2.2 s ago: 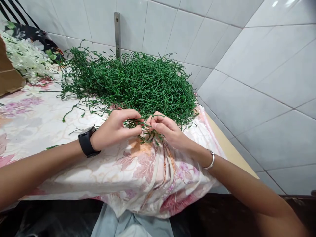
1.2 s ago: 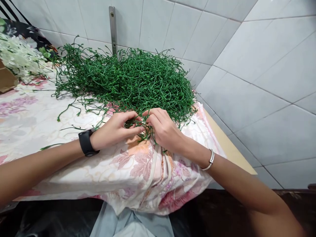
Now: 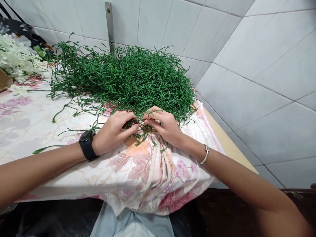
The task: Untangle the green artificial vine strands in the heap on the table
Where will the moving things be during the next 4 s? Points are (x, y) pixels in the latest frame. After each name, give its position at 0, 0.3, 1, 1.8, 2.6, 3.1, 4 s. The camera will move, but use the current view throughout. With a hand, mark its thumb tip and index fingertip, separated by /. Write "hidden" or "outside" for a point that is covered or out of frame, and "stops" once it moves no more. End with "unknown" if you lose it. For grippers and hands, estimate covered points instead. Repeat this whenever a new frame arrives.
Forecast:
small tangle of green vine strands: (141, 126) (141, 127) (140, 129) (143, 127) (143, 130) (142, 127) (130, 123)
left hand: (139, 125)/(136, 126) (140, 124)/(135, 127) (138, 125)/(136, 124) (141, 125)/(139, 124) (140, 126)/(136, 126) (140, 127)/(135, 128) (135, 115)/(132, 115)
right hand: (147, 120)/(143, 121) (146, 121)/(144, 121) (146, 119)/(150, 125) (149, 116)/(154, 124) (147, 114)/(152, 123) (153, 105)/(155, 115) (203, 163)/(204, 170)

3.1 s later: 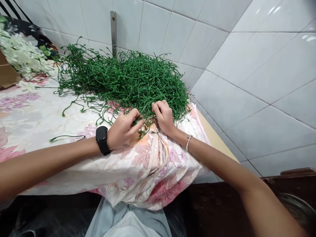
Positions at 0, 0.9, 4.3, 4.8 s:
small tangle of green vine strands: (144, 122) (134, 118) hidden hidden
left hand: (142, 121)/(138, 122) (139, 111)/(136, 112) unknown
right hand: (154, 104)/(155, 112) (195, 151)/(196, 158) (92, 130)/(75, 124) (148, 54)/(119, 83)

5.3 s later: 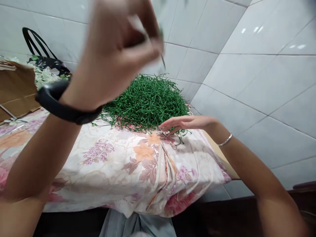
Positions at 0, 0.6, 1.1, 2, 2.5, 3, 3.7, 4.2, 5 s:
small tangle of green vine strands: hidden (139, 131) (142, 135) (144, 134) (144, 134) (144, 135) (144, 134) (147, 136) (149, 152)
right hand: (179, 123)/(163, 125) (157, 125)/(154, 123) (152, 131)/(150, 133) (152, 135)/(149, 134) (151, 139)/(146, 134) (149, 140)/(146, 134) (151, 136)/(151, 135) (150, 137)/(147, 141) (151, 151)/(153, 158)

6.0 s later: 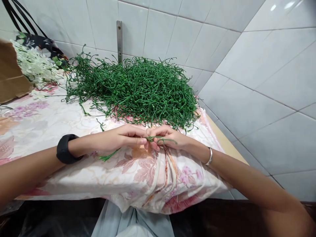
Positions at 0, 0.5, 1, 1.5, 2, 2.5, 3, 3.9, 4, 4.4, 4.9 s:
small tangle of green vine strands: (148, 140) (149, 136) (148, 132) (148, 131) (123, 132) (135, 129) (135, 128) (140, 120) (140, 121) (141, 124) (143, 126)
left hand: (148, 143)/(155, 150) (151, 140)/(147, 149) (148, 135)/(142, 144) (149, 135)/(136, 142) (138, 120)/(139, 128) (136, 121)/(144, 118) (141, 120)/(145, 112) (144, 127)/(143, 115) (144, 127)/(143, 116) (143, 128)/(144, 123) (142, 128)/(145, 121)
right hand: (153, 142)/(152, 148) (156, 141)/(158, 143) (157, 138)/(158, 138) (157, 137)/(159, 138) (166, 122)/(161, 123) (160, 123)/(157, 103) (149, 134)/(147, 133) (151, 132)/(149, 130) (150, 132)/(148, 130) (154, 130)/(151, 129) (159, 130)/(154, 134)

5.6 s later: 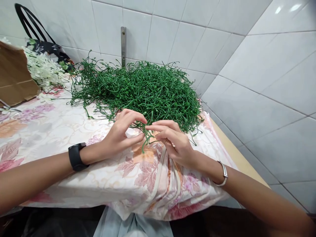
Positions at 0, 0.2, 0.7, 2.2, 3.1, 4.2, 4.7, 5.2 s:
small tangle of green vine strands: (145, 132) (146, 130) (146, 133) (149, 143) (151, 142) (155, 144) (155, 144) (156, 153)
left hand: (144, 132)/(146, 124) (145, 134)/(148, 126) (146, 140)/(153, 130) (148, 149)/(147, 144) (148, 145)/(145, 142) (146, 138)/(151, 137) (147, 139)/(148, 139) (152, 151)/(156, 153)
right hand: (164, 137)/(156, 142) (160, 138)/(155, 140) (159, 139)/(153, 143) (149, 153)/(151, 146) (147, 156)/(149, 141) (159, 138)/(154, 143) (155, 143)/(152, 144) (161, 148)/(162, 152)

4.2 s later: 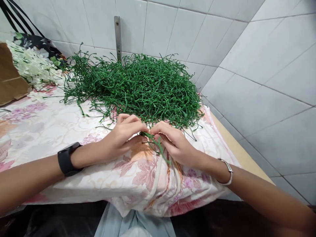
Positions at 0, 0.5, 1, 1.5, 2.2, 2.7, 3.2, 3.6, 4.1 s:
small tangle of green vine strands: (153, 141) (153, 141) (154, 151) (152, 143) (155, 146) (158, 150) (145, 128) (139, 126) (140, 131)
left hand: (144, 135)/(149, 134) (145, 136)/(147, 136) (150, 149)/(154, 150) (151, 148)/(158, 146) (150, 144)/(153, 146) (150, 148)/(157, 147) (141, 131)/(145, 128) (145, 126)/(146, 120) (149, 136)/(150, 124)
right hand: (157, 134)/(152, 140) (153, 141)/(150, 141) (160, 145)/(161, 149) (158, 125)/(160, 143) (152, 128)/(164, 142) (155, 130)/(168, 145) (172, 115)/(169, 131) (164, 119)/(161, 104) (152, 134)/(151, 131)

